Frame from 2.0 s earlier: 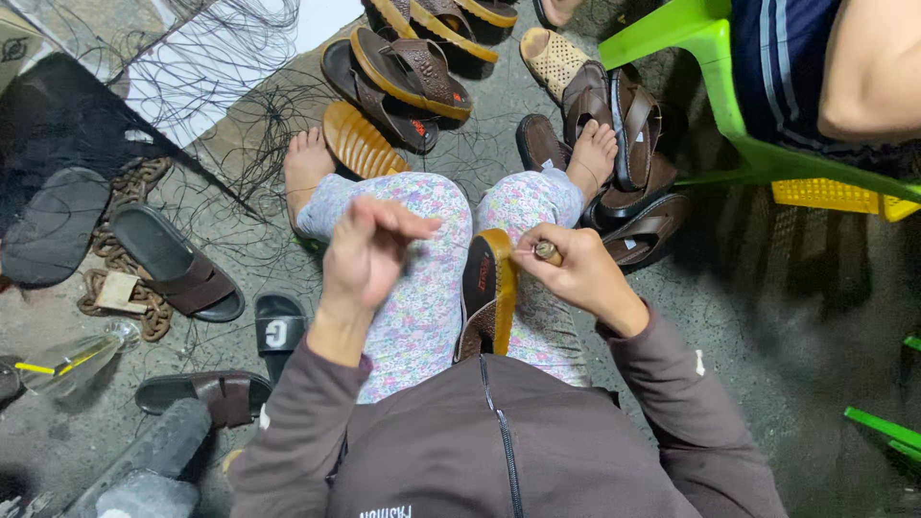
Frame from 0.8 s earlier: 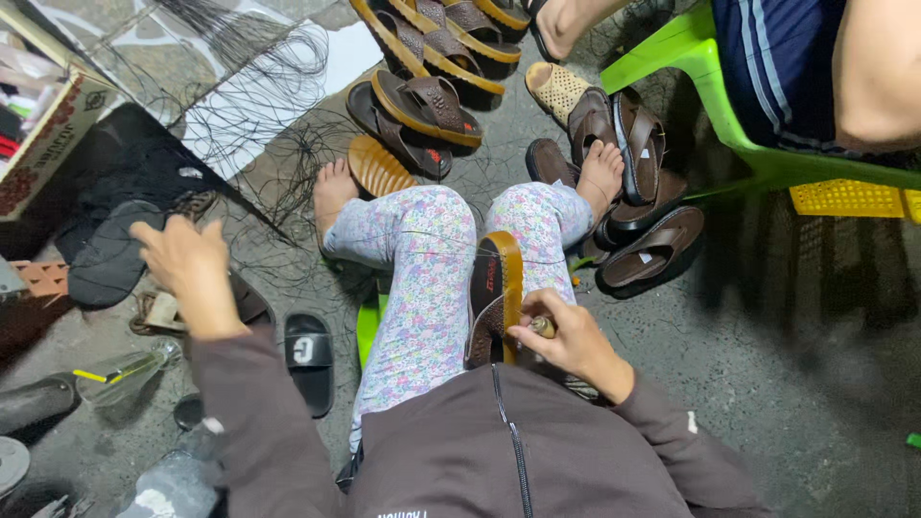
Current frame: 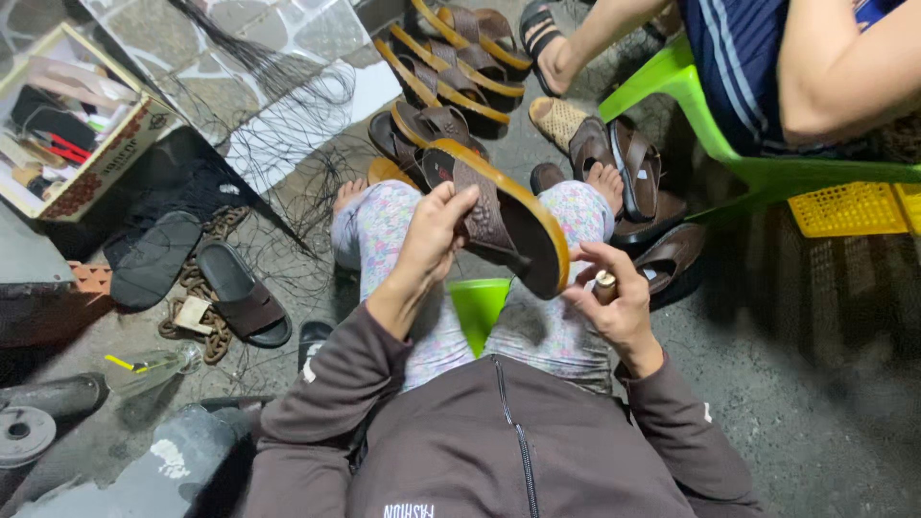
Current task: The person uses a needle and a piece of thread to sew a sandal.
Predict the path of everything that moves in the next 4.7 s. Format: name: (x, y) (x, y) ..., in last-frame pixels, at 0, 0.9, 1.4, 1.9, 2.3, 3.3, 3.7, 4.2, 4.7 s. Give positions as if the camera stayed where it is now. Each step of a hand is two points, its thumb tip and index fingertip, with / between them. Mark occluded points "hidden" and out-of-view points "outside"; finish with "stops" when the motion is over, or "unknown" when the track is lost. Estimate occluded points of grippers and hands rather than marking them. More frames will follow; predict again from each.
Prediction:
brown sandal with amber sole: (497, 219) (495, 288) (500, 280) (502, 280) (501, 281) (502, 285) (496, 280) stops
wooden-handled sewing awl: (604, 282) (531, 202) (556, 252) (550, 304) (549, 303) (545, 300) (544, 300) (568, 322) (566, 312)
left hand: (474, 194)/(471, 202) (477, 313)/(476, 310) (498, 290)/(496, 279) (493, 291)/(513, 253) (492, 295)/(514, 253) (505, 314)/(513, 252) (478, 285)/(486, 247) (327, 172)/(331, 168) (320, 168)/(321, 166)
right hand: (564, 285)/(584, 243) (505, 210)/(508, 204) (534, 244)/(526, 217) (549, 305)/(521, 286) (549, 307)/(520, 288) (551, 311)/(520, 289) (542, 315)/(520, 290) (578, 329)/(545, 310) (580, 354)/(564, 345)

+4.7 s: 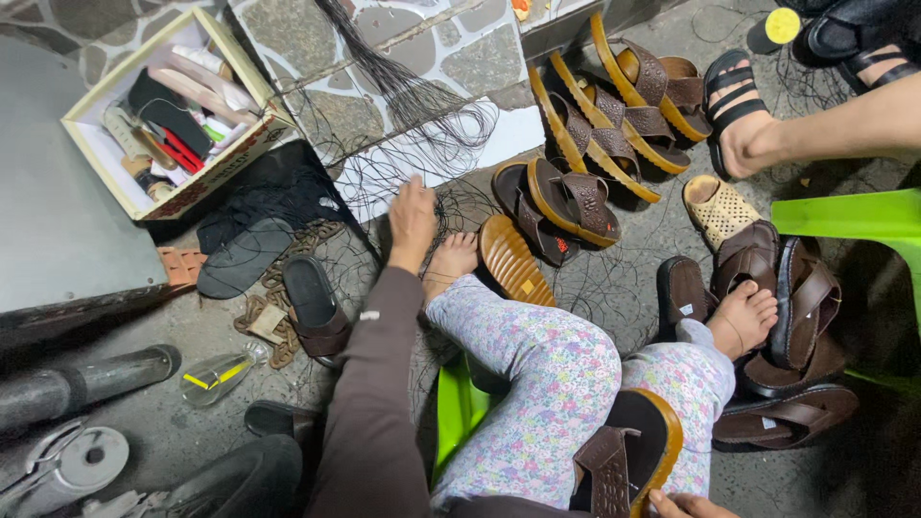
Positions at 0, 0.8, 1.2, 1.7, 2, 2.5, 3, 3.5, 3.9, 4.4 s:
brown sandal with amber sole: (630, 453) (630, 453) (630, 453) (630, 453) (630, 453) (630, 453) (630, 453) (630, 453) (622, 476) (646, 507)
length of black thread: (417, 180) (503, 444) (567, 439) outside outside outside outside (613, 468) (624, 480) outside
left hand: (426, 202)/(428, 201) (256, 472)/(272, 485) (157, 271)/(152, 270) outside (604, 517)/outside outside outside (607, 474)/(604, 452) (614, 496)/(628, 484) (635, 507)/(644, 502)
right hand: outside/(648, 500) outside/(753, 496) outside outside outside outside outside outside/(655, 503) outside/(650, 495) outside

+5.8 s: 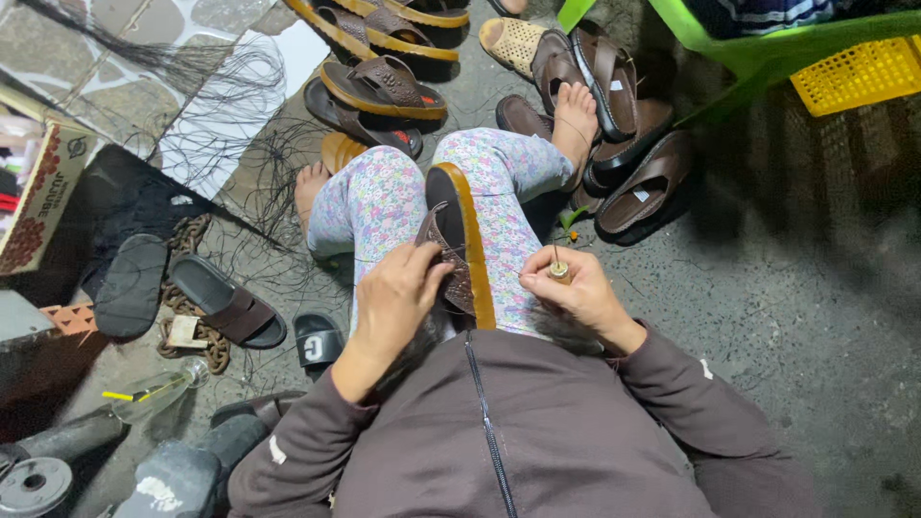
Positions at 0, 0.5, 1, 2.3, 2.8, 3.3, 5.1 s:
wooden-handled sewing awl: (558, 268) (541, 251) (546, 259) (560, 237) (551, 243) (551, 211) hidden
length of black thread: (497, 273) (482, 272) (488, 278) (492, 232) (488, 230) (492, 213) (351, 252)
left hand: (448, 265)/(438, 252) (462, 290)/(452, 293) (467, 295)/(468, 297) (474, 246)/(476, 235) (479, 226)/(482, 217) (487, 235)/(489, 207) (277, 313)/(375, 206)
right hand: (525, 279)/(525, 272) (505, 259)/(504, 256) (506, 262)/(505, 260) (512, 238)/(506, 234) (504, 245)/(503, 243) (494, 220)/(495, 208) unknown

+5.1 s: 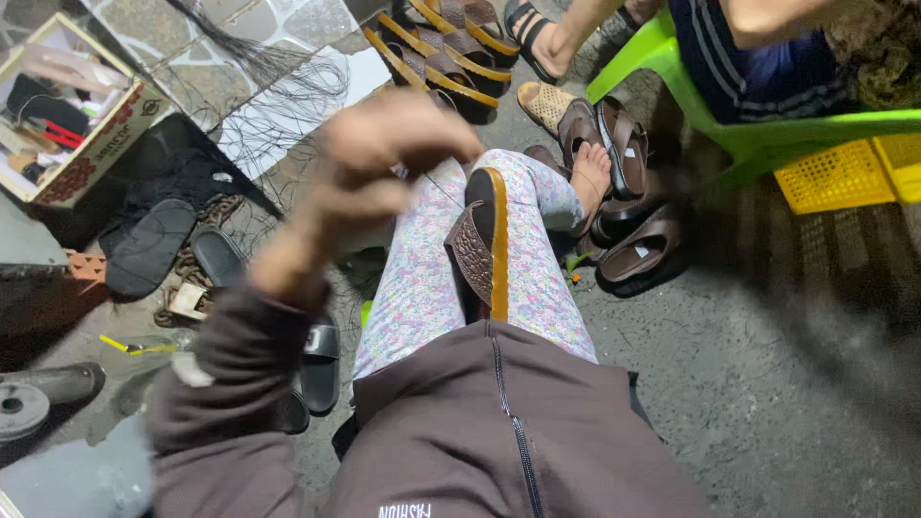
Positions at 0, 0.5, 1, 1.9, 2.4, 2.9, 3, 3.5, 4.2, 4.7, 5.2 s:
brown sandal with amber sole: (481, 245) (481, 245) (481, 245) (493, 254) (490, 255) (493, 239) (490, 241) (493, 269) (489, 255) stops
wooden-handled sewing awl: hidden (661, 266) (545, 260) (549, 262) (540, 258) (540, 259) (539, 260) (544, 284) (533, 273) stops
length of black thread: (449, 194) (432, 245) (435, 227) (417, 236) (417, 236) (417, 236) (417, 236) (417, 236) (417, 236) (475, 234) (483, 251)

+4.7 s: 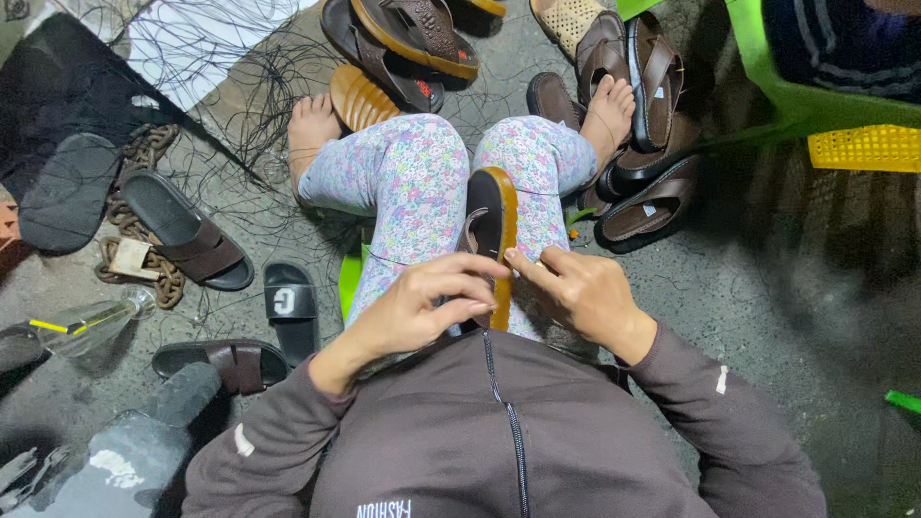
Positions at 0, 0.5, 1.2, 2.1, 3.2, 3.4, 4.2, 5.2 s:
wooden-handled sewing awl: (541, 269) (542, 269) (631, 282) (556, 303) (864, 275) (892, 338) (552, 253) (611, 253)
length of black thread: (482, 266) (484, 253) (542, 262) (507, 290) (519, 256) (552, 262) (495, 231) (418, 218)
left hand: (484, 302)/(493, 308) (486, 263)/(482, 237) (496, 248)/(496, 224) (488, 281)/(488, 287) (454, 256)/(453, 263) (481, 249)/(490, 233) (424, 167)/(429, 195) (125, 98)/(144, 105)
right hand: (542, 273)/(513, 258) (543, 277)/(517, 261) (634, 304)/(592, 268) (523, 312)/(515, 292) (866, 259)/(857, 244) outside (518, 263)/(519, 259) (594, 265)/(589, 227)

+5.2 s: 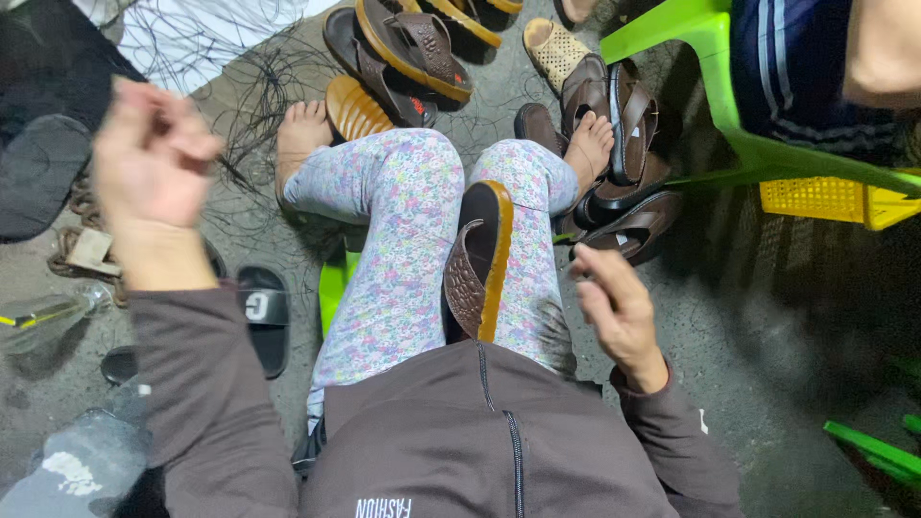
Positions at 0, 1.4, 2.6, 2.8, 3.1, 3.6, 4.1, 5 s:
wooden-handled sewing awl: (599, 276) (535, 277) (538, 284) (536, 280) (570, 285) (557, 292) (543, 304) (755, 298)
length of black thread: (417, 230) (468, 252) (479, 264) (482, 267) (516, 272) (514, 279) (498, 291) (537, 279)
left hand: (130, 86)/(149, 95) (509, 241)/(486, 222) (481, 267)/(494, 253) (480, 276)/(491, 249) (491, 272)/(492, 240) (485, 281)/(494, 280) (486, 284)/(481, 293) (469, 255)/(487, 250)
right hand: (582, 286)/(579, 250) (540, 286)/(509, 265) (536, 286)/(512, 272) (538, 289)/(511, 270) (569, 300)/(541, 270) (522, 290)/(523, 278) (526, 304)/(517, 286) (758, 274)/(764, 259)

